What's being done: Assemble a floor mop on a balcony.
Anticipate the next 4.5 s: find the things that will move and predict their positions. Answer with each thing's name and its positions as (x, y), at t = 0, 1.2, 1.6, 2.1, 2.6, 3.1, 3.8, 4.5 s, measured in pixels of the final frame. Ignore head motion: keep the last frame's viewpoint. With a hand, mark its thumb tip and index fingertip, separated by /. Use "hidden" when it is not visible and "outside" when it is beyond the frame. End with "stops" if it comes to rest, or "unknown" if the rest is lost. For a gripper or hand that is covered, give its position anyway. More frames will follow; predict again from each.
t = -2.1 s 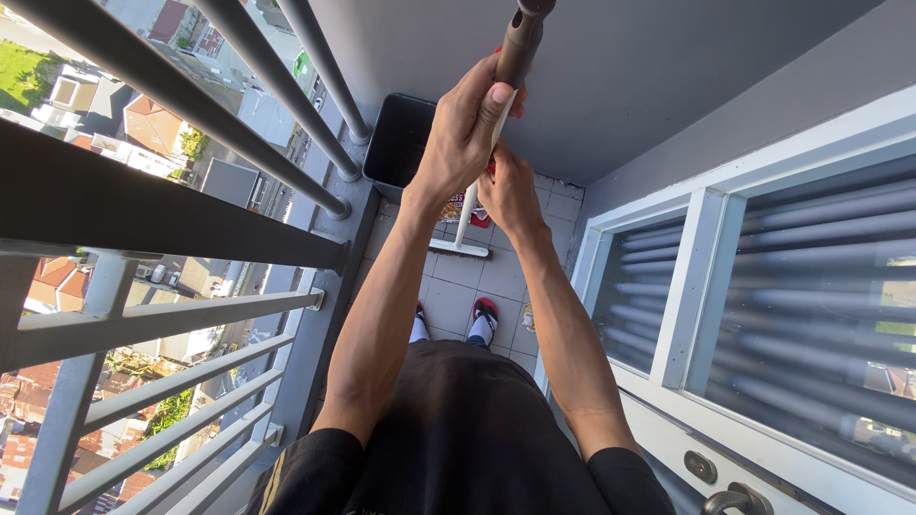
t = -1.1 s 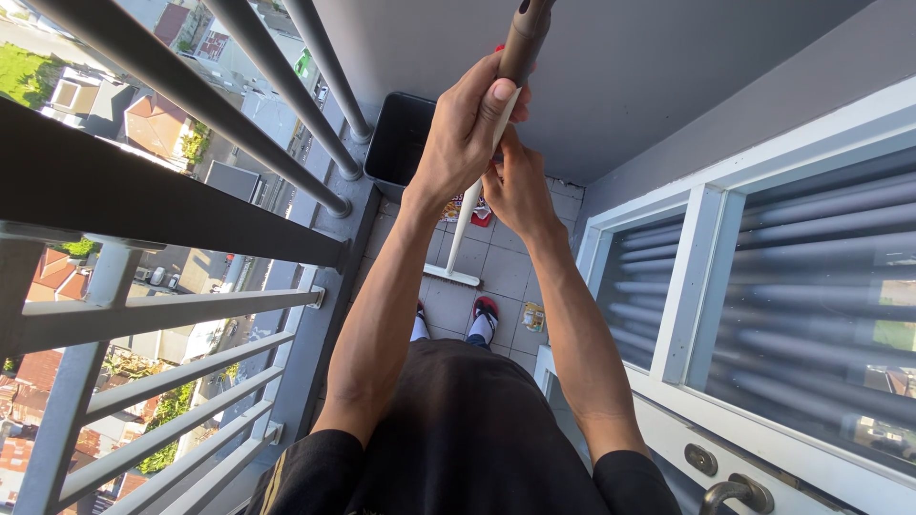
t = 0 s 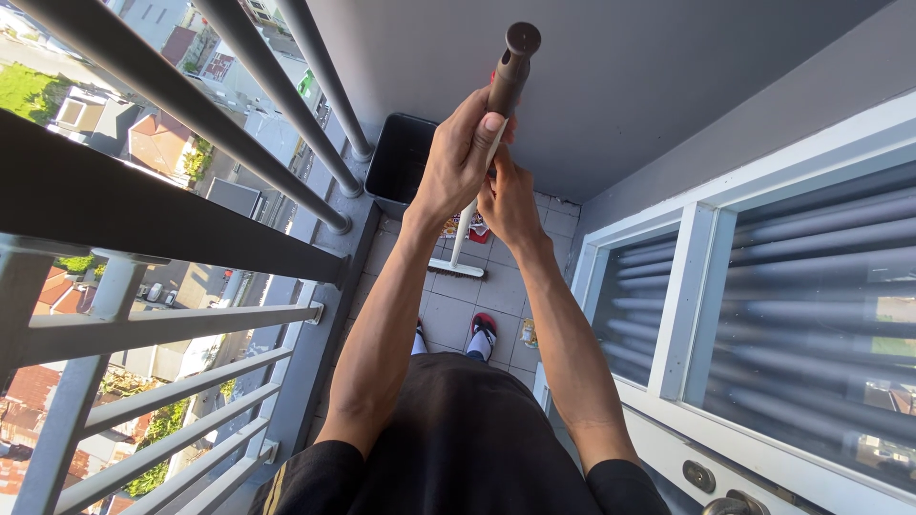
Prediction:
white broom with brown grip: (477, 186) (484, 168) (485, 174) (482, 178) (476, 182) (474, 179) (478, 173) (477, 182)
left hand: (500, 116)/(517, 91) (500, 117)/(518, 96) (502, 124)/(522, 102) (504, 122)/(526, 108) (495, 120)/(515, 107) (492, 116)/(509, 91) (494, 132)/(514, 104) (487, 152)/(509, 110)

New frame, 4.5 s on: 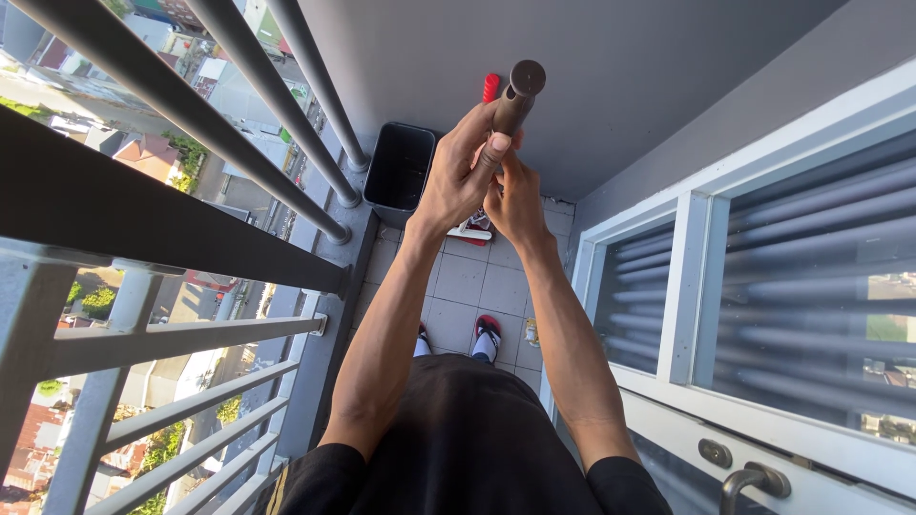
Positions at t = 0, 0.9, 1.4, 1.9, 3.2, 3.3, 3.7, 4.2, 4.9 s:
white broom with brown grip: (491, 175) (523, 225) (563, 283) (602, 322) (667, 377) (671, 374) (662, 361) (640, 337) (629, 320)
left hand: (507, 140)/(522, 102) (571, 205)/(565, 160) (636, 263)/(622, 217) (687, 314)/(672, 270) (753, 400)/(750, 360) (753, 399)/(752, 366) (741, 379)/(741, 347) (724, 356)/(726, 314) (720, 354)/(718, 302)
right hand: (486, 167)/(486, 141) (498, 233)/(512, 201) (530, 283)/(543, 260) (577, 308)/(585, 284) (626, 361)/(654, 337) (623, 361)/(683, 334) (619, 348)/(659, 327) (593, 332)/(648, 306) (572, 310)/(621, 287)

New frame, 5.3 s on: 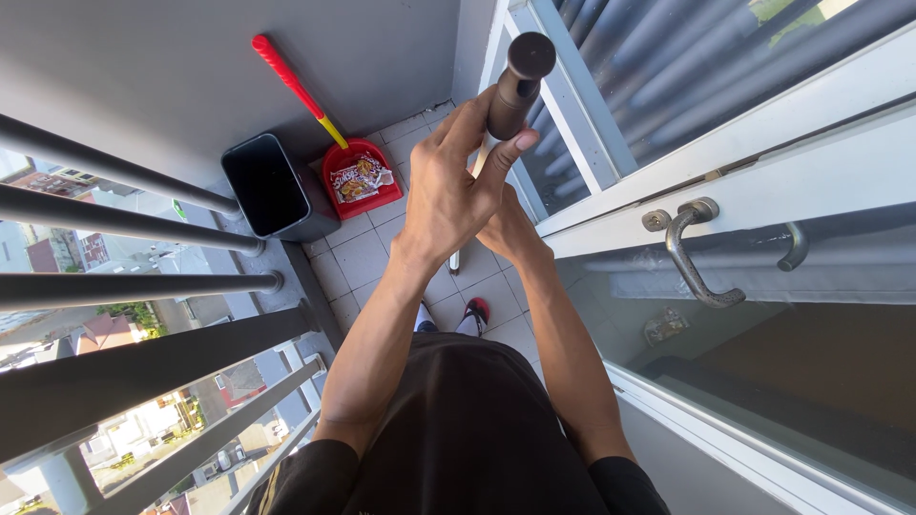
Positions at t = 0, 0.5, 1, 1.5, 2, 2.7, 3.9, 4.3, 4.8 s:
white broom with brown grip: (479, 169) (502, 187) (511, 199) (493, 190) (466, 172) (434, 149) (462, 149) (477, 162) (466, 160)
left hand: (533, 144)/(506, 91) (527, 148)/(509, 117) (532, 160)/(516, 126) (512, 149)/(498, 117) (480, 125)/(470, 95) (464, 102)/(444, 65) (494, 113)/(479, 68) (488, 115)/(478, 86) (476, 109)/(464, 82)
right hand: (458, 206)/(471, 176) (490, 204)/(501, 162) (498, 212)/(504, 191) (481, 207)/(487, 201) (457, 195)/(461, 182) (425, 177)/(433, 170) (450, 180)/(454, 152) (472, 178)/(477, 176) (465, 183)/(461, 153)

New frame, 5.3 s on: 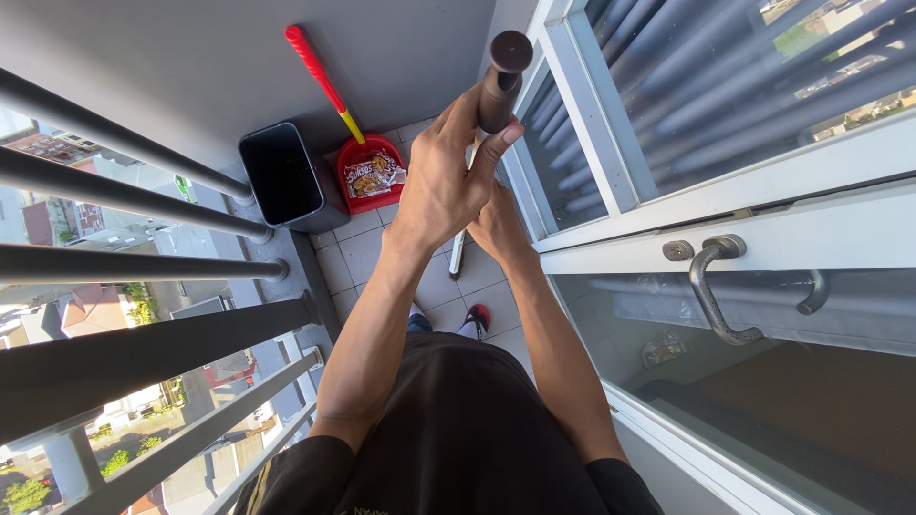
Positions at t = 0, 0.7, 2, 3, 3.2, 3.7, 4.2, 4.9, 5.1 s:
white broom with brown grip: (475, 169) (486, 160) (467, 173) (372, 147) (354, 139) (326, 129) (317, 93) (324, 80) (329, 79)
left hand: (521, 131)/(498, 86) (533, 149)/(512, 96) (472, 117)/(465, 96) (373, 86)/(354, 43) (347, 77)/(330, 34) (314, 76)/(290, 26) (306, 45)/outside (326, 16)/outside (338, 20)/outside
right hand: (455, 196)/(465, 167) (441, 197)/(480, 143) (461, 189)/(462, 171) (386, 172)/(385, 156) (372, 169)/(369, 153) (340, 169)/(343, 156) (333, 158)/(335, 144) (319, 138)/(312, 101) (329, 148)/(320, 93)

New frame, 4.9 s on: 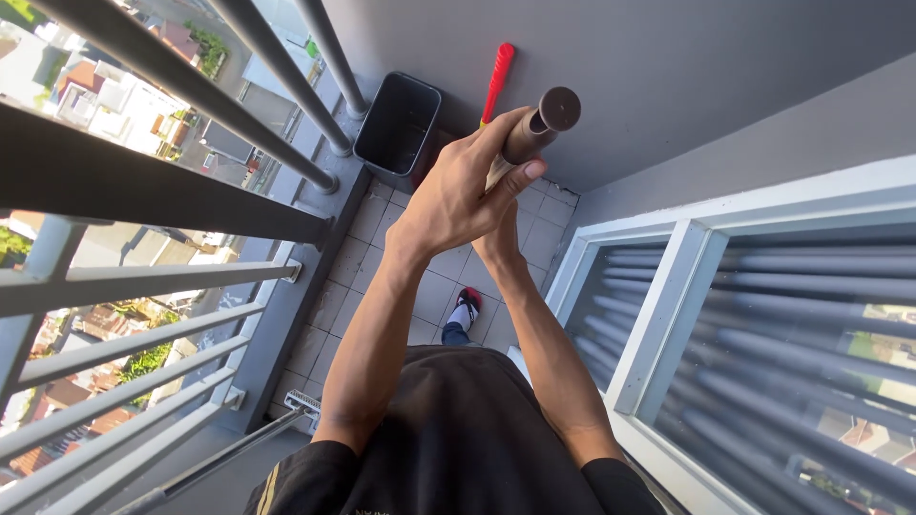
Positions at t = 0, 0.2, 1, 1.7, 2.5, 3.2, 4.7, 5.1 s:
white broom with brown grip: (497, 175) (501, 177) (459, 187) (401, 230) (412, 201) (487, 180) (488, 189) (487, 207)
left hand: (545, 176)/(539, 112) (551, 179)/(542, 116) (482, 202)/(479, 178) (425, 228)/(425, 185) (444, 192)/(428, 177) (494, 157)/(494, 164) (509, 156)/(503, 164) (499, 172)/(496, 180)
right hand: (452, 188)/(473, 156) (452, 201)/(484, 158) (462, 223)/(466, 219) (384, 222)/(384, 191) (398, 182)/(402, 157) (482, 136)/(508, 142) (463, 169)/(488, 178) (469, 178)/(497, 187)

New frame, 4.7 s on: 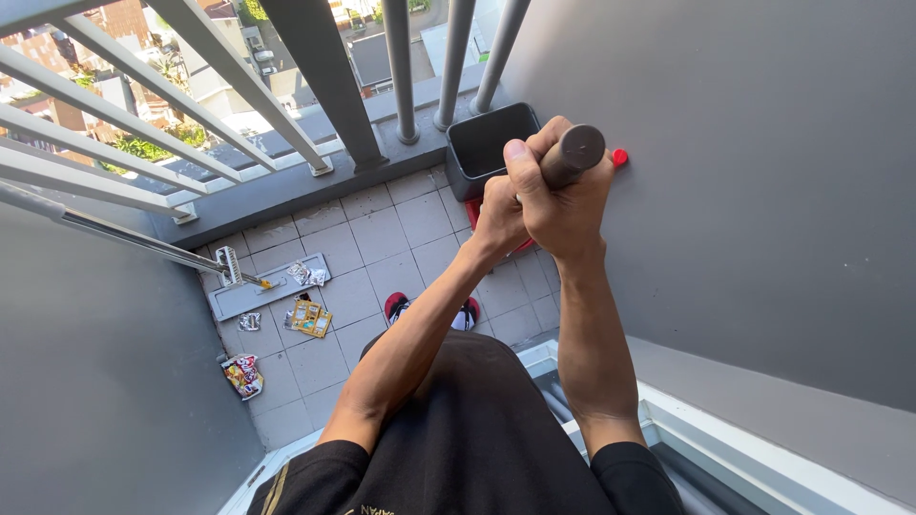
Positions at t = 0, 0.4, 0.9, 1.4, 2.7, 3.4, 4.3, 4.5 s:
white broom with brown grip: (521, 193) (509, 199) (488, 200) (517, 180) (591, 168) (585, 169) (578, 161) (582, 161)
left hand: (556, 194)/(546, 197) (539, 195)/(531, 198) (514, 204)/(511, 199) (538, 183)/(528, 181) (610, 167)/(598, 170) (603, 166)/(593, 173) (590, 164)/(585, 161) (593, 163)/(591, 161)
right hand: (519, 144)/(529, 170) (518, 144)/(531, 172) (515, 146)/(525, 177) (552, 122)/(565, 153) (613, 112)/(624, 139) (605, 117)/(615, 139) (622, 99)/(635, 125) (620, 98)/(636, 127)

